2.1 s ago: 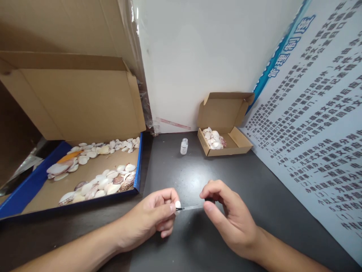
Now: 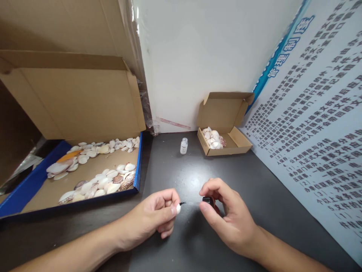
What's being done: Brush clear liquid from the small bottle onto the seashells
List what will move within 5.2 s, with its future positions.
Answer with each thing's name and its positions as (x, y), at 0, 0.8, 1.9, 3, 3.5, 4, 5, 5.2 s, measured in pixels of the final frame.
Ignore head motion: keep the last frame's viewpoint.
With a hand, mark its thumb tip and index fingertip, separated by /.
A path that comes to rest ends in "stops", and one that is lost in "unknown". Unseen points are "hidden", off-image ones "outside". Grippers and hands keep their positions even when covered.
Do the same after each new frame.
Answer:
small white seashell: (178, 209) (178, 210) (176, 203) (175, 201) (176, 202) (177, 205) stops
left hand: (184, 208)/(174, 212) (183, 208)/(175, 211) (180, 201)/(176, 209) (181, 201)/(175, 209) (182, 203)/(175, 209) (183, 208)/(176, 210) stops

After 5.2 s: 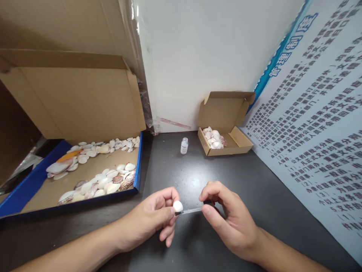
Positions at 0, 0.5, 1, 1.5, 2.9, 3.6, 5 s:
clear-stemmed brush with black cap: (196, 209) (196, 207) (197, 205) (198, 202) (195, 207) stops

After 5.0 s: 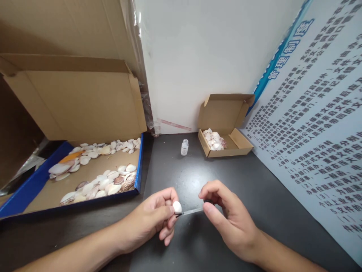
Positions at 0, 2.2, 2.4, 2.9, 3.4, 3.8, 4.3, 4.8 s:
clear-stemmed brush with black cap: (196, 210) (193, 205) (193, 205) (194, 191) (199, 178) (195, 192) (197, 195) (193, 198)
small white seashell: hidden hidden hidden hidden (175, 186) (178, 194) (177, 197) (178, 199)
left hand: (183, 207)/(175, 211) (68, 175)/(75, 172) (70, 174)/(77, 172) (117, 170)/(122, 168) (181, 192)/(176, 189) (182, 195)/(178, 201) (182, 199)/(175, 206) (185, 202)/(177, 206)
right hand: (201, 208)/(200, 204) (201, 194)/(198, 205) (202, 193)/(199, 204) (201, 184)/(195, 188) (206, 177)/(201, 181) (203, 193)/(199, 194) (203, 199)/(198, 197) (199, 202)/(193, 199)

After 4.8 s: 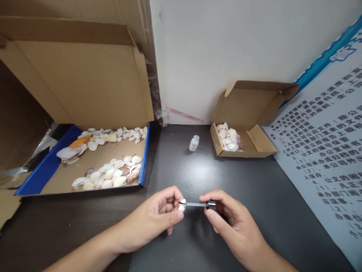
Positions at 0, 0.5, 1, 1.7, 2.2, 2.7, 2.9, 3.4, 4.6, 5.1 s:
clear-stemmed brush with black cap: (199, 205) (196, 206) (194, 204) (199, 205) (201, 202) (195, 213) (197, 210) (207, 199) (205, 202) (204, 209)
left hand: (190, 212)/(181, 210) (191, 214)/(182, 213) (188, 206)/(180, 207) (189, 211)/(180, 211) (187, 211)/(179, 207) (194, 220)/(186, 216) (192, 216)/(184, 214) (190, 212)/(182, 213) (190, 216)/(180, 215) (191, 215)/(180, 214)
right hand: (205, 210)/(198, 205) (202, 212)/(195, 206) (203, 215)/(191, 202) (210, 206)/(205, 206) (208, 202)/(204, 202) (201, 205)/(201, 215) (204, 198)/(206, 213) (212, 201)/(212, 200) (211, 206)/(210, 203) (211, 208)/(209, 204)

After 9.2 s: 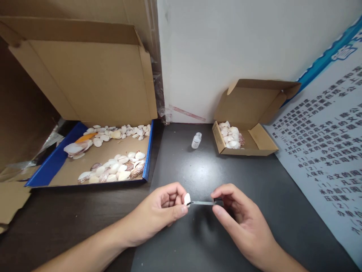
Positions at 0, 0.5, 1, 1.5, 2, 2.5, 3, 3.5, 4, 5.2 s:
right hand: (214, 202)/(213, 199) (216, 203)/(214, 199) (214, 203)/(214, 199) (214, 206)/(213, 202) (215, 206)/(214, 202) (213, 212)/(213, 208) (212, 210)/(211, 206) (212, 210)/(210, 206) (214, 206)/(213, 202) (215, 204)/(213, 201)

